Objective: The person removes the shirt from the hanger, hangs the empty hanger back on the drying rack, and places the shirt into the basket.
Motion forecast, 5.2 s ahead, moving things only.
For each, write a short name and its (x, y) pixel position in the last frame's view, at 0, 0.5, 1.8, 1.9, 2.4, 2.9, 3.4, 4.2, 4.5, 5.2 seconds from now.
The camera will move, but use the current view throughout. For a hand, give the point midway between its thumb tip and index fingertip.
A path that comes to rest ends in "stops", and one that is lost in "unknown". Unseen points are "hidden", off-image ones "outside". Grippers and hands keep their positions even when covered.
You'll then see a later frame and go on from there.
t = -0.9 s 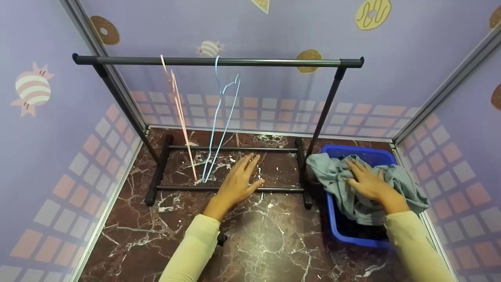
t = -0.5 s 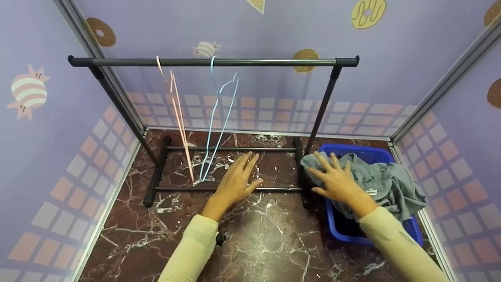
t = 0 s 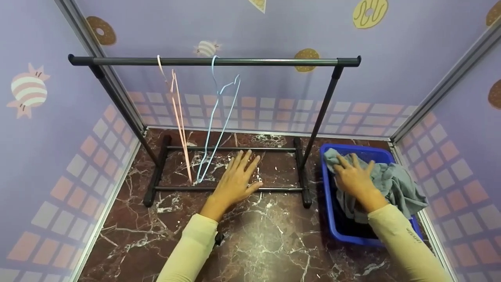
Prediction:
grey-green shirt: (376, 186) (373, 187) (367, 187) (366, 188) (359, 186) (358, 186) (360, 186) (356, 184) (356, 185) (361, 183)
left hand: (257, 167) (252, 181) unknown
right hand: (331, 168) (331, 175) (378, 165) (375, 165) (357, 167) (358, 168) (376, 169) (349, 177) (347, 180) (335, 160)

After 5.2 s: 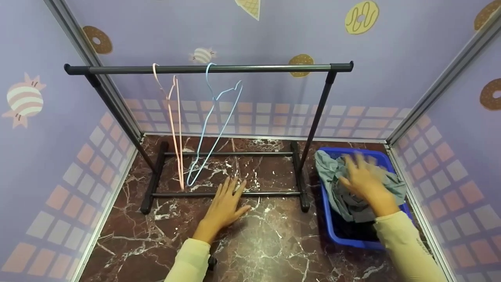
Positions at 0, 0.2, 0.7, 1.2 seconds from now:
right hand: (332, 164) (313, 169) (327, 172) unknown

